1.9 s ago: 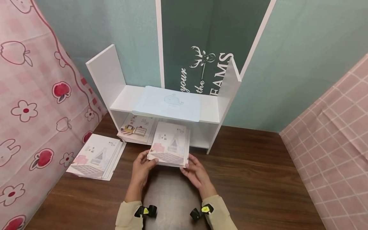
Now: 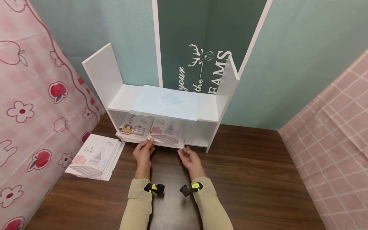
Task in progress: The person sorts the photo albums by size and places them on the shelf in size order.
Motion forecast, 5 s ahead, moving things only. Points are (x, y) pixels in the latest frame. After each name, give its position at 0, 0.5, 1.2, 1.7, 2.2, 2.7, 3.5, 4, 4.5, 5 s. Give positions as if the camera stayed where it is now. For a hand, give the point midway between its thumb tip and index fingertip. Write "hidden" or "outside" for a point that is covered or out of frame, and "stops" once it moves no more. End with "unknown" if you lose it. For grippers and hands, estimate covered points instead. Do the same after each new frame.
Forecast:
left hand: (153, 141) (153, 141) (157, 156) (152, 159) (138, 162) (120, 163) (95, 161) (80, 163) (74, 165) (73, 167)
right hand: (188, 148) (189, 149) (188, 156) (185, 161) (170, 171) (155, 175) (129, 174) (125, 175) (122, 177) (120, 177)

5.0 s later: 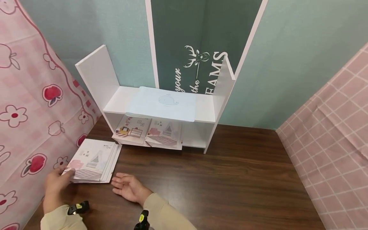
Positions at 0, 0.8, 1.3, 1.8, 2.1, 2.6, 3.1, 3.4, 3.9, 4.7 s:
stack of pastel photo albums: (94, 161) (93, 164) (101, 168) (109, 169) (113, 169) (118, 170) (126, 169) (132, 168) (141, 165) (158, 160)
left hand: (69, 170) (69, 178) (75, 182) (86, 184) (92, 185) (96, 184) (105, 183) (111, 182) (120, 180) (140, 173)
right hand: (117, 180) (119, 180) (126, 187) (133, 188) (137, 188) (144, 189) (150, 191) (155, 191) (164, 191) (181, 184)

